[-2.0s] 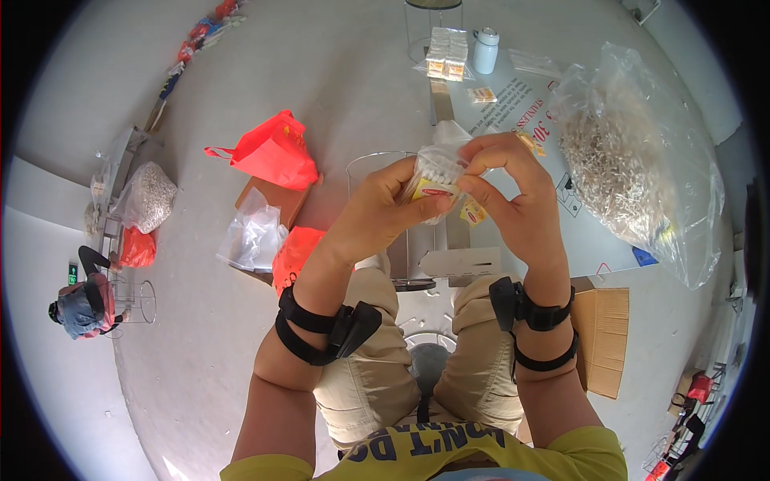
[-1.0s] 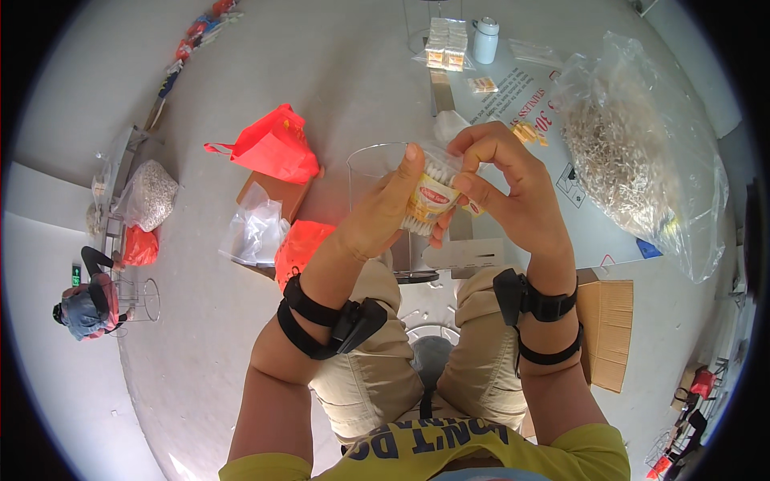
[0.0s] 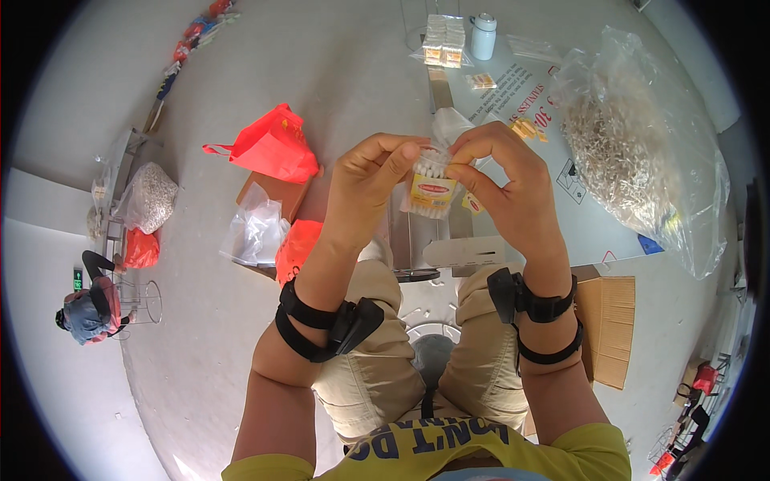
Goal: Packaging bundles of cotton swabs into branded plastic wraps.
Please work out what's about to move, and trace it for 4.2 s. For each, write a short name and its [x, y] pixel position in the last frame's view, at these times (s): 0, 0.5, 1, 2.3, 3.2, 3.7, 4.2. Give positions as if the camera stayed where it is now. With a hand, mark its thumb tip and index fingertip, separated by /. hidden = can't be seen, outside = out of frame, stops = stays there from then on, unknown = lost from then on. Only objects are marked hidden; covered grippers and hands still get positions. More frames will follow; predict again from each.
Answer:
cotton swab pack with yellow label: [431, 184] [423, 184] [425, 187] [416, 192] [425, 182] [421, 179] [417, 183]
left hand: [407, 147]/[423, 151] [425, 151]/[420, 151] [425, 159]/[416, 156] [414, 162]/[416, 161] [424, 163]/[417, 161] [418, 158]/[410, 155] [412, 160]/[406, 155]
right hand: [453, 172]/[466, 163] [438, 173]/[441, 162] [431, 174]/[436, 165] [437, 177]/[452, 169] [433, 170]/[443, 163] [431, 172]/[443, 167] [443, 170]/[455, 168]

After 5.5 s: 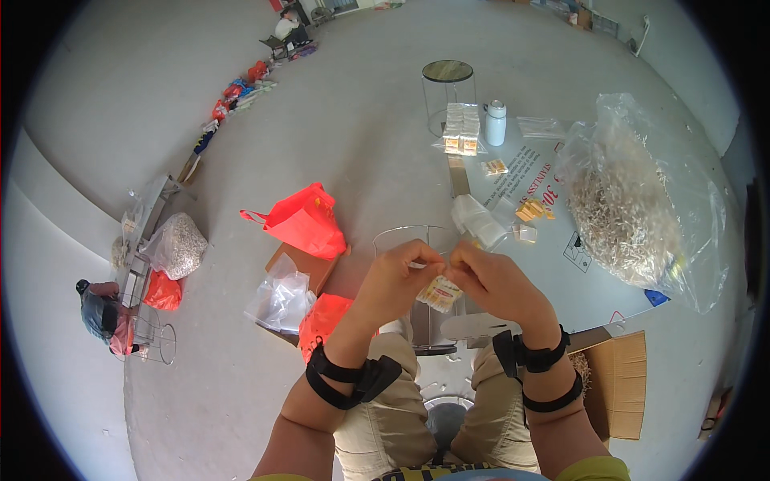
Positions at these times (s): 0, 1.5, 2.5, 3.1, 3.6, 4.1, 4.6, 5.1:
cotton swab pack with yellow label: [440, 291] [490, 254] [543, 312] [541, 306] [541, 304] [535, 240] [467, 235] [479, 249]
left hand: [439, 264]/[436, 261] [410, 217]/[423, 221] [414, 216]/[430, 214] unknown
right hand: [453, 272]/[466, 270] [497, 233]/[510, 237] [552, 291]/[539, 294] [547, 288]/[534, 291] [551, 285]/[537, 289] [572, 212]/[532, 204] [534, 216]/[487, 213] [506, 236]/[504, 242]

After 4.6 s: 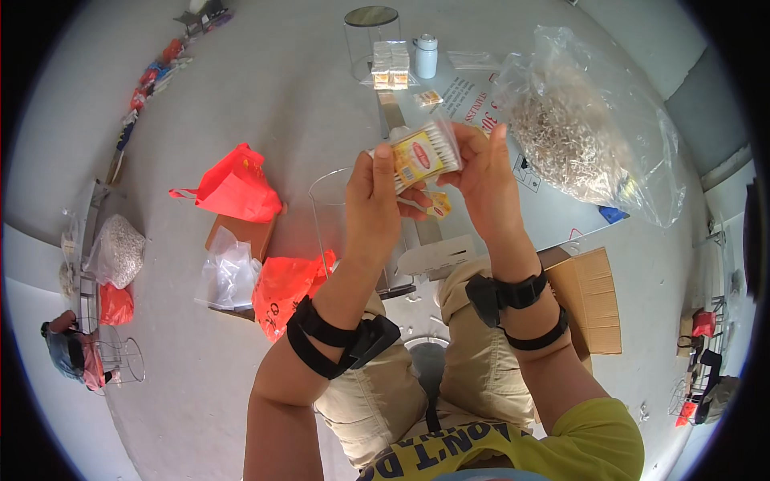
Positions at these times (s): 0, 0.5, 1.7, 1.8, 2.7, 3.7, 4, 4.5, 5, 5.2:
cotton swab pack with yellow label: [417, 155] [419, 172] [468, 111] stops
small empty clear plastic bag: hidden hidden hidden hidden [446, 144] [373, 175] [392, 186] [409, 196] [413, 201] [413, 203]
left hand: [382, 143]/[406, 163] [411, 151]/[415, 173] [393, 148]/[378, 143] [389, 147]/[375, 142] [371, 146]/[366, 143] [370, 153]/[382, 156] [395, 188]/[395, 190] [412, 186]/[413, 188] [418, 195]/[416, 198] [419, 196]/[415, 200]
right hand: [489, 125]/[438, 128] [459, 151]/[458, 158] [502, 206]/[500, 210] [498, 203]/[497, 208] [455, 149]/[460, 147] [400, 202]/[393, 177] [414, 184]/[416, 172] [434, 185]/[432, 185] stops

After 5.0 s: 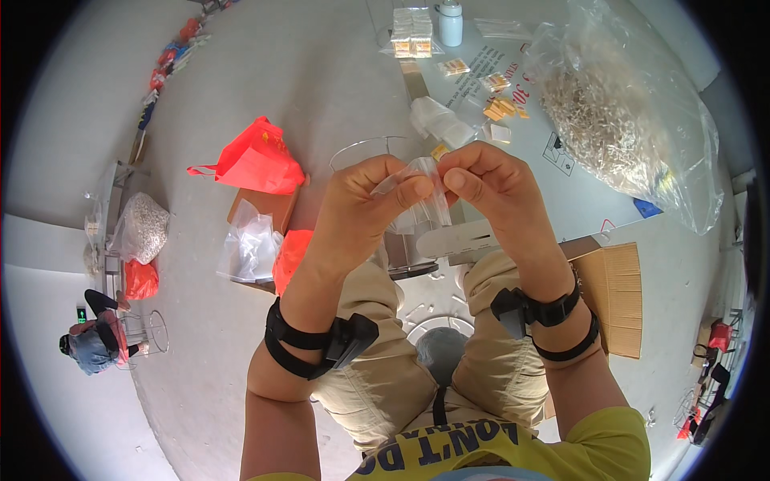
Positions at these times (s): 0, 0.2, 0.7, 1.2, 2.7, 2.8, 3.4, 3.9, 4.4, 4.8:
small empty clear plastic bag: [420, 192] [416, 198] [422, 197] [433, 180] [448, 190] [449, 191] [474, 229] [459, 224] [445, 223] [430, 217]
left hand: [425, 186]/[424, 187] [426, 186]/[424, 189] [431, 187]/[424, 192] [402, 152]/[384, 142] [411, 192]/[416, 158] [415, 197]/[420, 157] [432, 228]/[432, 158] [418, 211]/[420, 152] [420, 212]/[408, 157] [421, 211]/[407, 158]
right hand: [450, 176]/[439, 172] [448, 177]/[437, 172] [446, 186]/[450, 177] [449, 174]/[456, 173] [422, 182]/[431, 159] [424, 181]/[433, 157] [431, 186]/[447, 170] [415, 203]/[422, 197] [419, 205]/[424, 197] [416, 199]/[405, 185]

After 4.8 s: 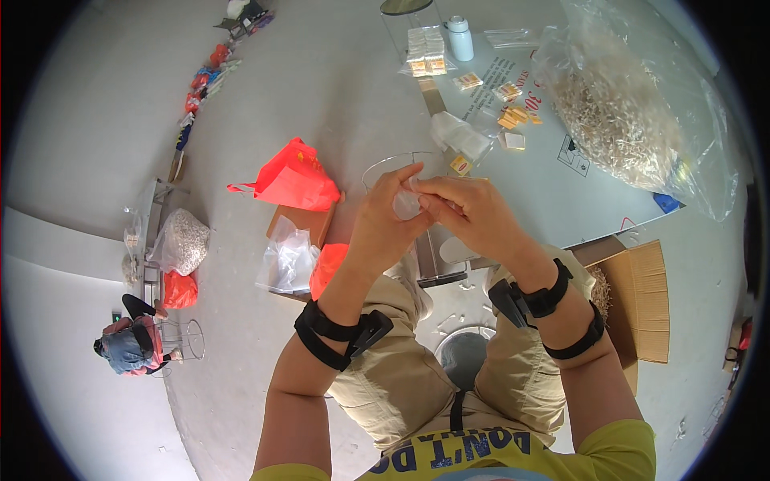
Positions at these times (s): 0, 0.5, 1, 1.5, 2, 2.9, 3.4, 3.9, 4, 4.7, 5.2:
small empty clear plastic bag: [407, 201] [399, 199] [424, 262] [433, 259] [442, 254] [462, 251] stops
left hand: [434, 215]/[419, 168] [416, 208]/[402, 169] [429, 279]/[421, 251] [441, 273]/[428, 240] [445, 271]/[437, 233] [461, 269]/[462, 231] [479, 267]/[478, 223] [405, 273]/[407, 226] [400, 282]/[401, 228] [455, 236]/[448, 187] [468, 242]/[463, 195]
right hand: [427, 203]/[417, 191] [424, 193]/[418, 183] [479, 140]/[473, 142] [476, 145]/[472, 147] [472, 149]/[469, 151] [478, 157]/[473, 161] [473, 158]/[474, 155] [469, 161]/[463, 159] [461, 159]/[457, 156] [645, 131]/[648, 119] [581, 187]/[576, 164]

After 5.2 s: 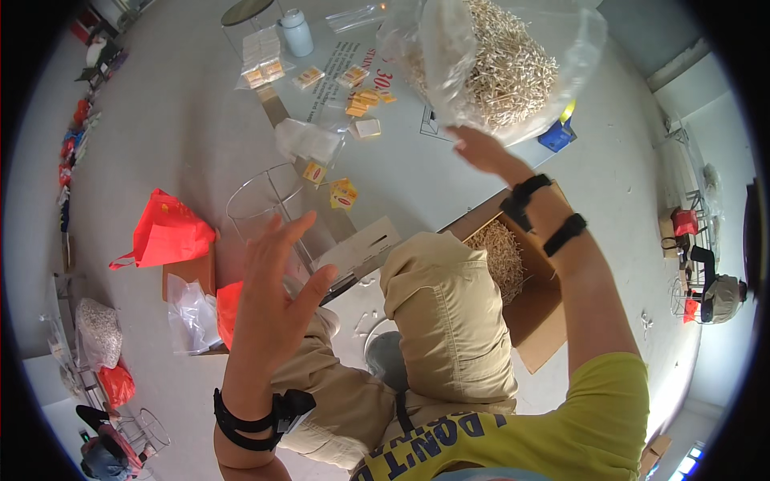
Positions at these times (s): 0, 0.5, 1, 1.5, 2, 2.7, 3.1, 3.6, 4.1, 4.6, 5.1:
handful of loose cotton swabs: hidden hidden hidden [542, 72] [553, 40] [435, 78] [405, 146] [407, 153] stops
left hand: [330, 273]/[309, 222] [329, 277]/[309, 228] [338, 277]/[322, 229] [341, 275]/[323, 228] [338, 269]/[319, 225] [327, 283]/[307, 235] [324, 285]/[306, 238] [297, 290]/[286, 247] [302, 281]/[289, 247] [332, 266]/[314, 238] [365, 280]/[357, 264]
right hand: [455, 151]/[445, 129] [480, 128]/[476, 115] [502, 92]/[519, 62] [531, 74]/[545, 66] [540, 42]/[560, 41] [446, 94]/[447, 68] [410, 136]/[416, 121] [470, 174]/[466, 160] [477, 263]/[473, 257] [545, 235]/[539, 231] [435, 232]/[432, 219]

